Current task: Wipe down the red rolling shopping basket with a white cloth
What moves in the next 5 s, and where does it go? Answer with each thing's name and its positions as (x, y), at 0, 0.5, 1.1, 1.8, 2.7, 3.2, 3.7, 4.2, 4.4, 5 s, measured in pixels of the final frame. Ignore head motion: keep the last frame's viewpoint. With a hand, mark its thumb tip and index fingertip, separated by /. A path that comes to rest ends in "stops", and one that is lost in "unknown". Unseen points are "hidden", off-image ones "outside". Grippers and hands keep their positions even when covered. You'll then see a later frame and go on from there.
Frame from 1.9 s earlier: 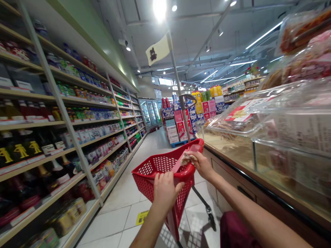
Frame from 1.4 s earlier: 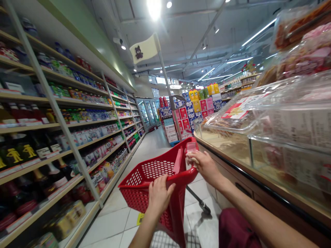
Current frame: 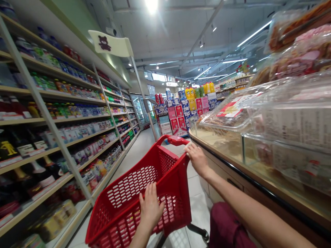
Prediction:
red shopping cart: (144, 193) (147, 194) (148, 196) stops
white cloth: (188, 148) (174, 165) (188, 154) (191, 184) (186, 183) (169, 173) (174, 168) (171, 173) (181, 159) (168, 172)
right hand: (187, 157)/(183, 153) (180, 165)/(174, 162) (191, 166)/(185, 159) (195, 185)/(188, 179) (191, 185)/(183, 178) (174, 174)/(167, 170) (178, 169)/(173, 162) (175, 170)/(169, 165) (181, 164)/(176, 159) (173, 173)/(167, 169)

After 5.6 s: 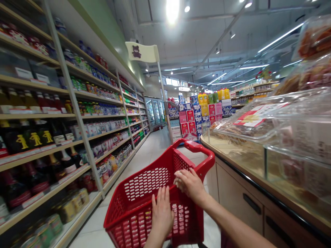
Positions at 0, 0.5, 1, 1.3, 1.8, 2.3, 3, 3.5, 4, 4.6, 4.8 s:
red shopping cart: (160, 197) (160, 196) (161, 195) (162, 191) (165, 191) (166, 191) (167, 179) (167, 174) (171, 171) stops
white cloth: (179, 180) (171, 182) (174, 179) (182, 180) (170, 192) (180, 189) (161, 187) (156, 182) (140, 185) (159, 175) (146, 177)
left hand: (167, 209)/(168, 187) (168, 210)/(168, 189) (174, 179)/(173, 171) (182, 183)/(181, 176) (168, 192)/(172, 184) (181, 187)/(181, 181) (161, 190)/(164, 182) (152, 188)/(156, 182) (143, 189)/(146, 181) (152, 184)/(155, 175) (150, 182)/(151, 174)
right hand: (183, 179)/(177, 174) (172, 194)/(167, 183) (177, 192)/(170, 177) (194, 171)/(186, 163) (193, 174)/(186, 175) (188, 180)/(185, 178) (184, 171)/(183, 171) (180, 170)/(181, 170) (181, 170)/(179, 169) (184, 168)/(180, 165) (185, 169)/(181, 164)

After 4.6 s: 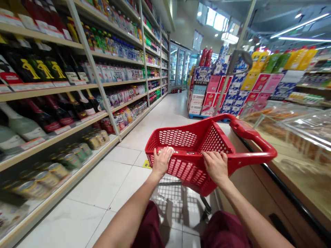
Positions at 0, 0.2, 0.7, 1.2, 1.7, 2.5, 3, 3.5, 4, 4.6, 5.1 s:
red shopping cart: (191, 154) (189, 153) (194, 149) (196, 149) (197, 149) (197, 146) (197, 147) stops
white cloth: (171, 151) (156, 148) (179, 150) (193, 152) (195, 150) (186, 148) (165, 146) (170, 147) (167, 147) (168, 148) (175, 147)
left hand: (162, 157)/(166, 149) (160, 154)/(162, 147) (174, 154)/(180, 147) (183, 155)/(189, 148) (194, 153)/(200, 148) (184, 152)/(190, 146) (166, 150)/(169, 143) (162, 152)/(166, 145) (162, 153)/(166, 146) (162, 153)/(165, 145) (169, 153)/(175, 146)
right hand: (205, 158)/(201, 152) (206, 159)/(202, 151) (214, 154)/(212, 149) (214, 157)/(211, 149) (215, 154)/(212, 146) (231, 145)/(229, 146) (219, 149)/(217, 148) stops

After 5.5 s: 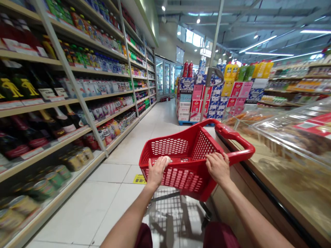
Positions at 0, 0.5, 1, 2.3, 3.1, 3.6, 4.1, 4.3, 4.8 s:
red shopping cart: (185, 161) (186, 161) (185, 161) (187, 161) (187, 161) (186, 162) (183, 157) (183, 156) (179, 157)
white cloth: (167, 160) (154, 161) (171, 161) (165, 161) (169, 161) (182, 162) (173, 160) (201, 153) (203, 151)
left hand: (161, 168)/(168, 158) (157, 168)/(161, 158) (163, 168)/(169, 159) (156, 169)/(161, 160) (160, 170)/(165, 160) (182, 168)/(180, 156) (166, 175)/(167, 160) stops
right hand: (207, 158)/(205, 156) (208, 158)/(206, 155) (208, 158)/(205, 156) (209, 157)/(207, 155) (209, 158)/(207, 156) (205, 158)/(203, 152) (175, 163)/(172, 158) (196, 157)/(193, 152) (200, 156)/(197, 150)

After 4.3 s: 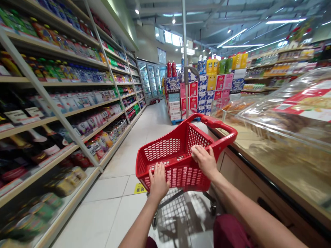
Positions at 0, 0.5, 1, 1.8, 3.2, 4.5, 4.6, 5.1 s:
white cloth: (194, 151) (196, 148) (209, 141) (217, 135) (178, 158) hidden hidden (172, 160)
left hand: (166, 180)/(164, 164) (165, 180)/(163, 166) (166, 180)/(163, 166) (163, 180)/(162, 167) (166, 172)/(166, 169) (160, 157)/(165, 161) (160, 157)/(165, 160) (164, 160)/(169, 163)
right hand: (190, 156)/(187, 151) (193, 154)/(190, 149) (209, 148)/(206, 141) (221, 144)/(212, 139) (188, 161)/(179, 155) unknown

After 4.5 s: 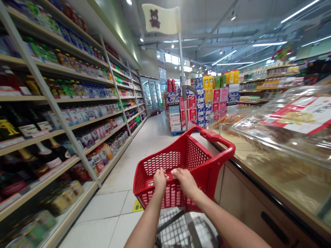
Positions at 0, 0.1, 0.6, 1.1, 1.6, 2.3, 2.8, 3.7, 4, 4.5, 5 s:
white cloth: hidden hidden (173, 171) (169, 170) (168, 170) (193, 164) (194, 165) (227, 146) (223, 147) (224, 149) (202, 162)
left hand: (162, 169)/(166, 173) (161, 168)/(166, 172) (166, 171)/(170, 175) (167, 171)/(171, 175) (167, 172)/(172, 176) (177, 178)/(179, 182) (179, 181)/(180, 178) (179, 184)/(179, 177) (179, 185)/(179, 177) (179, 186)/(179, 177) (178, 188)/(179, 177)

